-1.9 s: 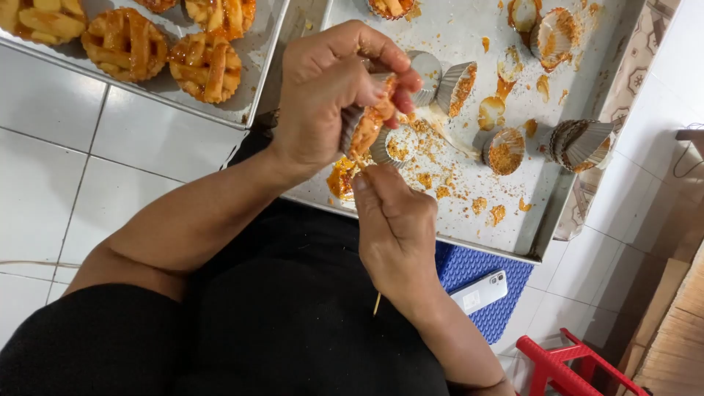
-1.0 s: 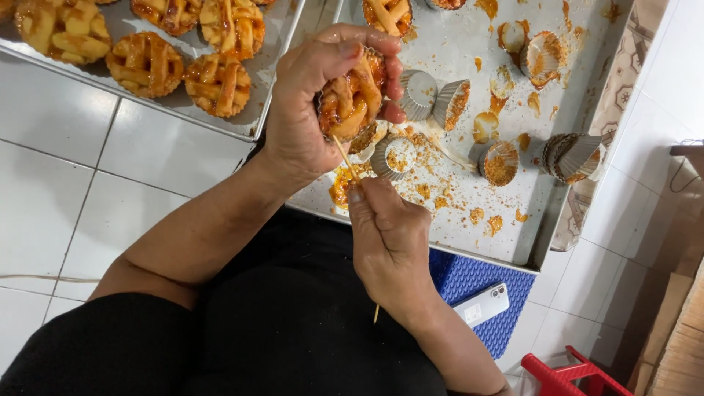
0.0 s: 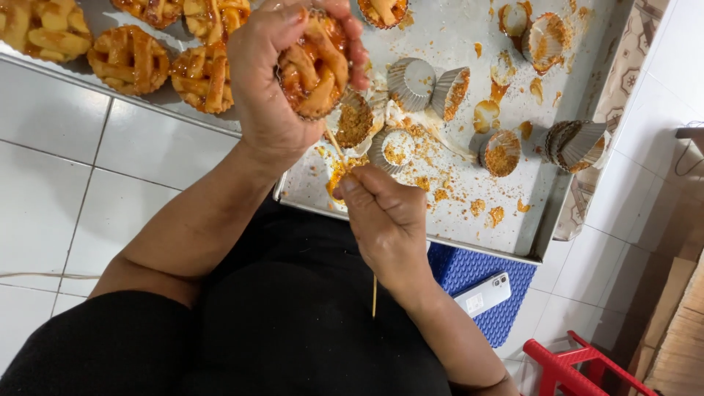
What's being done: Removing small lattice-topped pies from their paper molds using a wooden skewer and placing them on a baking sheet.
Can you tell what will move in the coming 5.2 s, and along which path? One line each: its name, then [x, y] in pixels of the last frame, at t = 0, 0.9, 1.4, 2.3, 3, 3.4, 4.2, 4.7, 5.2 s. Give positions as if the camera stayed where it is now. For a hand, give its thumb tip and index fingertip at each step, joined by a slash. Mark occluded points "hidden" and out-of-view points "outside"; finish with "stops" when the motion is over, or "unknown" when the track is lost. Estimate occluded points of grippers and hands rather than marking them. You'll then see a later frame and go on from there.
small lattice-topped pie: [315, 64] [336, 80] [315, 96] [339, 124] [319, 96] [324, 118] [350, 112] [331, 95] [337, 112]
fluted silver pie mold: [313, 68] [336, 80] [315, 96] [341, 122] [318, 97] [324, 117] [351, 108] [333, 95] [338, 110]
wooden skewer: [363, 215] [361, 218] [384, 211] [372, 230] [387, 222] [389, 223] [377, 220] [390, 208] [390, 209]
left hand: [300, 17]/[346, 20] [314, 38]/[349, 37] [296, 37]/[357, 62] [313, 82]/[360, 83] [299, 41]/[313, 71] [325, 84]/[336, 97] [318, 46]/[367, 67] [312, 35]/[360, 49] [328, 60]/[370, 72]
right hand: [347, 180]/[336, 199] [339, 179]/[328, 200] [375, 175]/[358, 193] [360, 160]/[350, 187] [382, 180]/[364, 201] [382, 179]/[364, 200] [367, 163]/[354, 187] [386, 175]/[367, 193] [385, 173]/[369, 192]

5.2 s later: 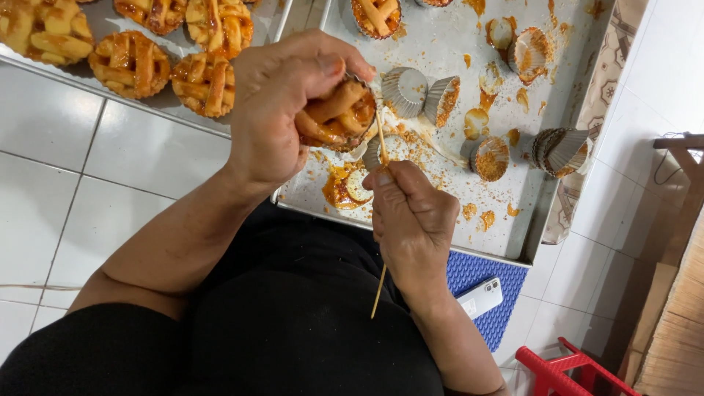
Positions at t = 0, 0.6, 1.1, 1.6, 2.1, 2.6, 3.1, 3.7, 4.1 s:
small lattice-topped pie: [339, 114] [340, 133] [333, 131] [335, 136] [340, 140] [325, 97] [313, 108] [302, 106] [328, 132]
fluted silver pie mold: [340, 112] [341, 127] [336, 126] [337, 130] [343, 131] [327, 94] [316, 105] [305, 102] [330, 126]
wooden skewer: [387, 209] [386, 218] [387, 216] [386, 218] [389, 217] [392, 215] [390, 202] [408, 185] [405, 181]
left hand: [331, 64]/[370, 77] [353, 90]/[371, 112] [341, 91]/[361, 112] [346, 96]/[364, 116] [347, 112]/[402, 107] [307, 46]/[347, 56] [325, 65]/[354, 76] [318, 62]/[338, 70] [344, 100]/[367, 101]
right hand: [383, 175]/[367, 193] [370, 174]/[376, 206] [375, 181]/[380, 213] [374, 182]/[381, 215] [379, 173]/[365, 190] [380, 181]/[370, 203] [372, 159]/[384, 195] [377, 157]/[381, 176] [379, 160]/[388, 158]

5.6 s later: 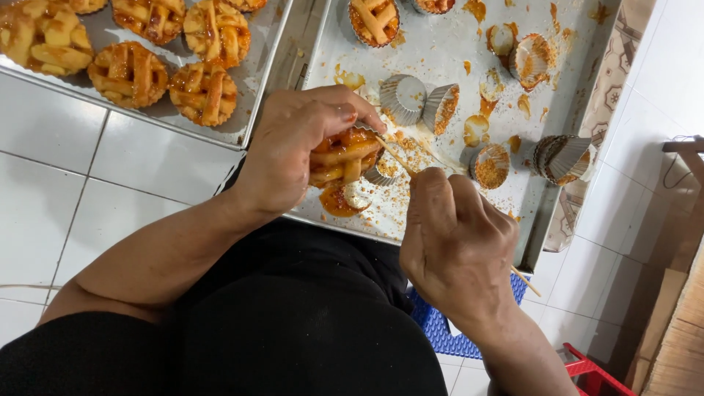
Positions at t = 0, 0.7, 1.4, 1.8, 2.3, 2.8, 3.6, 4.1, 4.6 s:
small lattice-topped pie: [342, 155] [341, 142] [349, 62] [352, 58] [367, 59] [409, 146] [402, 136] [367, 139] [322, 143]
fluted silver pie mold: [344, 148] [342, 137] [349, 70] [343, 68] [365, 62] [412, 140] [402, 136] [366, 141] [320, 148]
wooden skewer: [456, 215] [454, 193] [414, 227] [394, 225] [387, 227] [384, 243] [413, 259] [411, 282] [391, 275]
left hand: [342, 112]/[381, 137] [344, 93]/[379, 123] [315, 7]/[368, 26] [308, 10]/[368, 19] outside [421, 101]/[454, 122] [373, 130]/[366, 132] [308, 163]/[310, 139] [305, 106]/[310, 113]
right hand: [441, 194]/[430, 201] [413, 182]/[418, 157] [417, 216]/[398, 201] [397, 203]/[378, 200] [389, 201]/[368, 206] [383, 200]/[369, 210] [410, 228]/[402, 249] [411, 265]/[398, 282] [387, 255]/[377, 273]

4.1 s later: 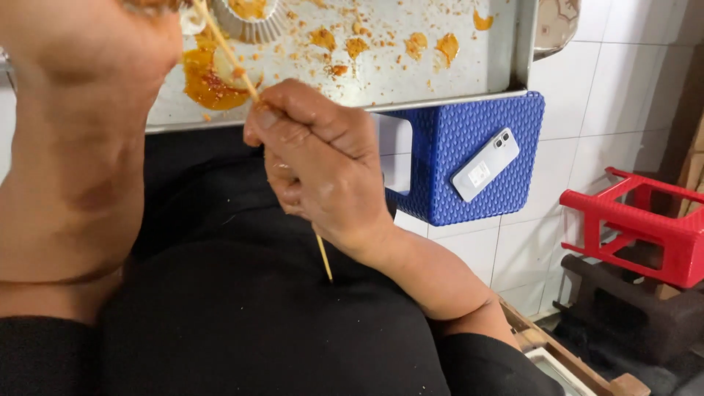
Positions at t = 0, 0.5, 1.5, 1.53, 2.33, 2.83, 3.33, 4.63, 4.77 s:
wooden skewer: [280, 137] [249, 139] [255, 146] [253, 143] [246, 142] [237, 129] [250, 146] [245, 138] [241, 131]
left hand: [175, 52]/[144, 10] outside outside outside outside outside outside outside outside
right hand: [265, 111]/[262, 145] [221, 109]/[225, 144] [212, 75]/[226, 117] [211, 76]/[224, 118] [205, 76]/[217, 119] [212, 91]/[221, 131] [210, 85]/[218, 123] [215, 98]/[222, 135] [216, 96]/[220, 135]

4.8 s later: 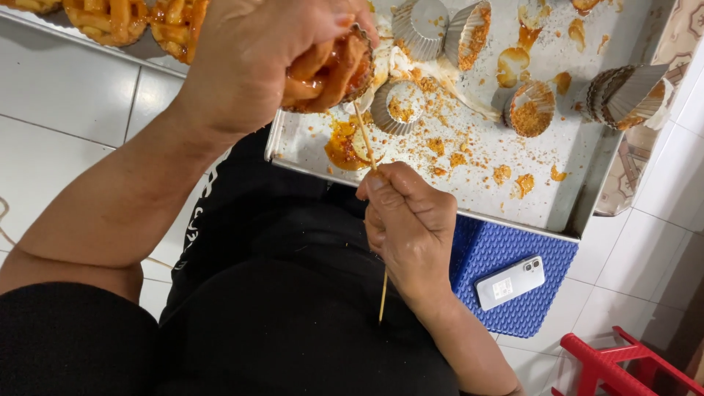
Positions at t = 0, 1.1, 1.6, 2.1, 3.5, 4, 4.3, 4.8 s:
small lattice-topped pie: [327, 73] [332, 93] [345, 127] [329, 112] [331, 122] [309, 115] [313, 111] [335, 109]
fluted silver pie mold: [330, 69] [336, 88] [348, 121] [333, 106] [334, 116] [313, 110] [316, 105] [333, 104]
wooden skewer: [381, 207] [380, 210] [379, 221] [384, 213] [383, 216] [382, 219] [392, 196] [414, 170]
left hand: [350, 16]/[323, 51] [345, 47]/[362, 72] [361, 87]/[379, 115] [342, 66]/[366, 87] [341, 82]/[374, 101] [305, 67]/[368, 98] [304, 67]/[362, 93] [337, 40]/[392, 94]
right hand: [375, 177]/[364, 203] [375, 176]/[362, 201] [369, 172]/[358, 199] [378, 179]/[366, 205] [370, 172]/[359, 194] [367, 184]/[361, 200] [373, 163]/[373, 179] [403, 161]/[404, 166]

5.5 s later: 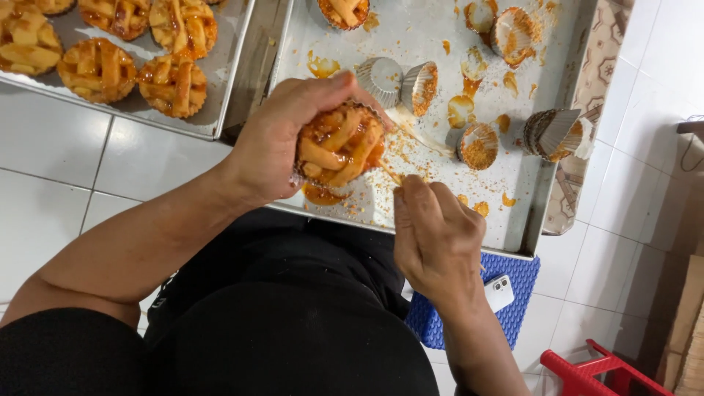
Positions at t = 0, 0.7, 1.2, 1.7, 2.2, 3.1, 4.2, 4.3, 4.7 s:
small lattice-topped pie: [341, 145] [470, 147] [489, 147] [514, 146] [547, 145] [484, 137] [467, 129] [483, 147] [519, 160]
fluted silver pie mold: [336, 145] [457, 144] [492, 158] [507, 157] [534, 137] [465, 132] [443, 126] [458, 142] [492, 149]
wooden skewer: [412, 196] [462, 167] [485, 181] [498, 188] [551, 241] [521, 236] [538, 204] [517, 178] [526, 182]
left hand: [348, 80]/[380, 126] [454, 201]/[509, 93] [488, 218]/[520, 136] [496, 222]/[536, 131] [501, 218]/[585, 74] [460, 213]/[515, 75] [433, 176]/[501, 74] [454, 185]/[528, 91] [479, 198]/[563, 117]
right hand: [399, 191]/[405, 188] [465, 154]/[468, 112] [501, 180]/[480, 135] [519, 192]/[491, 129] [537, 233]/[533, 206] [485, 219]/[473, 224] [508, 220]/[509, 158] [499, 197]/[505, 121] [514, 189]/[512, 122]

